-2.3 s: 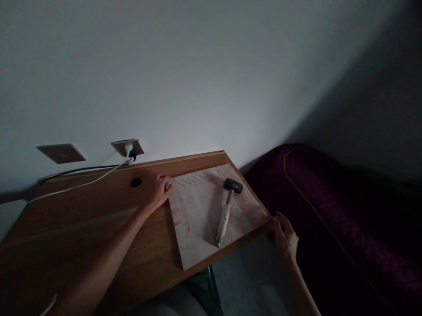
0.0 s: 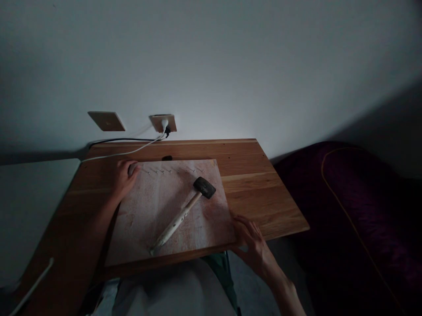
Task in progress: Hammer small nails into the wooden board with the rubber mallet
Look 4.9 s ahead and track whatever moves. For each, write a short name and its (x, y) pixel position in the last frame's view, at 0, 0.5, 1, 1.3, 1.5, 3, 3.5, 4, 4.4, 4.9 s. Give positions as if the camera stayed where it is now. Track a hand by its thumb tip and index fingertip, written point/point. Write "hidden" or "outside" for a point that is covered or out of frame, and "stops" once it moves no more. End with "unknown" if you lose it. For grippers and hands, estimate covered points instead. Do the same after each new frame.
right hand: (231, 241)/(229, 223) (232, 239)/(228, 224) (231, 240)/(225, 233) (231, 240)/(227, 240) (231, 241)/(228, 241) (233, 240)/(229, 243) (241, 237)/(237, 240) (247, 238)/(245, 241) (248, 246)/(243, 245) (250, 246)/(244, 250)

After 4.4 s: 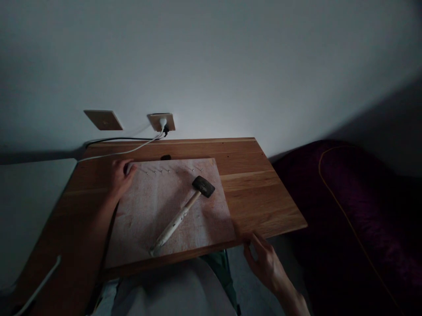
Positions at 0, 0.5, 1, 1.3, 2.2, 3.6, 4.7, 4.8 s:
left hand: (135, 166)/(137, 160) (133, 166)/(134, 160) (135, 167)/(136, 161) (159, 173)/(163, 170) (150, 171)/(153, 170) (146, 174)/(153, 169) (155, 174)/(157, 177) (157, 172)/(156, 176)
right hand: (248, 244)/(242, 243) (250, 245)/(244, 248) (224, 234)/(220, 234) (201, 207)/(198, 208) (194, 162)/(197, 166) (191, 167)/(195, 170) (182, 172)/(185, 174) (180, 170)/(186, 172)

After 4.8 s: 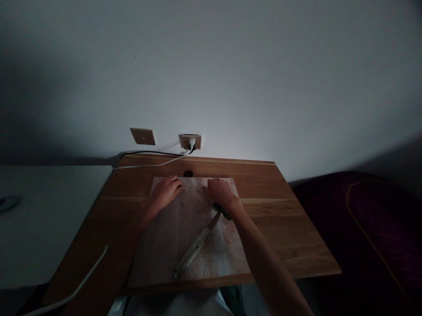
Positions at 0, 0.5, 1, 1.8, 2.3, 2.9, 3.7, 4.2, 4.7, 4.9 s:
black rubber mallet with pale handle: (208, 231) (208, 231) (208, 231) (208, 231) (208, 231) (208, 231) (208, 231) (208, 231) (219, 234) (223, 237)
bunch of small nails: (188, 190) (190, 189) (189, 189) (192, 190) (193, 218) stops
left hand: (183, 187)/(181, 190) (182, 189)/(188, 188) (184, 187)/(183, 190) (186, 190)/(193, 190) (192, 186)/(190, 188) (175, 209)/(176, 197) (152, 229)/(180, 210) (142, 226)/(172, 213) (145, 210)/(170, 205) (149, 208)/(173, 204)
right hand: (204, 188)/(209, 190) (207, 188)/(203, 187) (196, 189)/(199, 188) (202, 186)/(196, 187) (217, 190)/(214, 188) (244, 229)/(248, 222) (234, 231)/(227, 228) (226, 219)/(227, 219) (234, 222)/(236, 225) (238, 227)/(237, 231)

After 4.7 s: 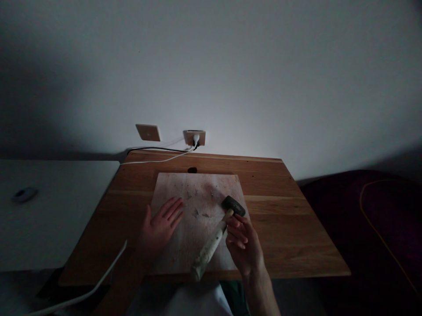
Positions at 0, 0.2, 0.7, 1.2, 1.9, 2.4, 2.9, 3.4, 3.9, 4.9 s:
black rubber mallet with pale handle: (222, 229) (226, 233) (238, 241) (243, 234) (225, 238) (227, 238) (241, 240) (240, 240) stops
small metal nail: hidden hidden (212, 194) (212, 194) (212, 194) (212, 194) (212, 194) (212, 194) (214, 193) (222, 185)
left hand: (149, 204)/(174, 199) (154, 202)/(177, 198) (164, 198)/(186, 194) (170, 197)/(192, 194) (181, 207)/(193, 201) (177, 206)/(187, 201) (177, 205)/(187, 199) (193, 205)/(199, 204) (207, 196)/(217, 196) (223, 185)/(226, 184)
right hand: (237, 217)/(239, 221) (241, 222)/(240, 227) (256, 226)/(244, 223) (255, 217)/(243, 213) (229, 225)/(229, 218) (224, 226)/(226, 222) (238, 220)/(241, 216) (236, 221)/(238, 217) (238, 225)/(238, 218) (242, 226)/(239, 223)

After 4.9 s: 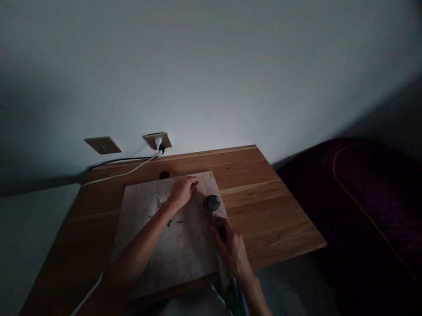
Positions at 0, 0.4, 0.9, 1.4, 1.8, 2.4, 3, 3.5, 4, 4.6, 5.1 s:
left hand: (196, 186)/(200, 184) (197, 186)/(202, 185) (198, 188)/(201, 184) (199, 185)/(199, 185) (198, 186)/(198, 185) (198, 186)/(199, 184) (200, 186)/(199, 184) (197, 185)/(198, 183) (163, 203)/(164, 199) (164, 210)/(166, 203) (163, 218)/(167, 212)

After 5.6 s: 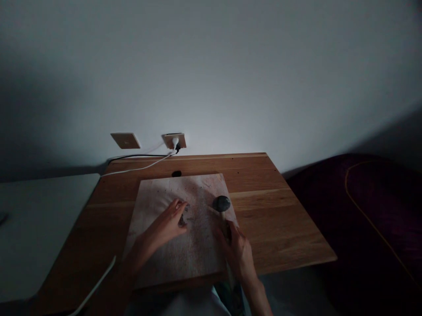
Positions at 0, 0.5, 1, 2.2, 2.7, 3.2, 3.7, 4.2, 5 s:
black rubber mallet with pale handle: (227, 241) (228, 241) (228, 241) (228, 243) (228, 243) (228, 242) (227, 240) (226, 235) (222, 212)
bunch of small nails: (184, 217) (194, 218) (193, 220) (192, 219) (193, 220) (193, 215) stops
left hand: (183, 222)/(191, 206) (191, 222)/(198, 220) (192, 221)/(198, 219) (194, 220)/(198, 215) (195, 220)/(199, 216) (206, 191)/(207, 188) (212, 185)/(211, 185) stops
right hand: (221, 228)/(221, 225) (221, 229)/(222, 224) (220, 228)/(222, 224) (219, 229)/(222, 228) (220, 228)/(222, 227) (221, 228)/(222, 229) (220, 228)/(222, 230) (218, 220)/(218, 220) (215, 196)/(217, 204)

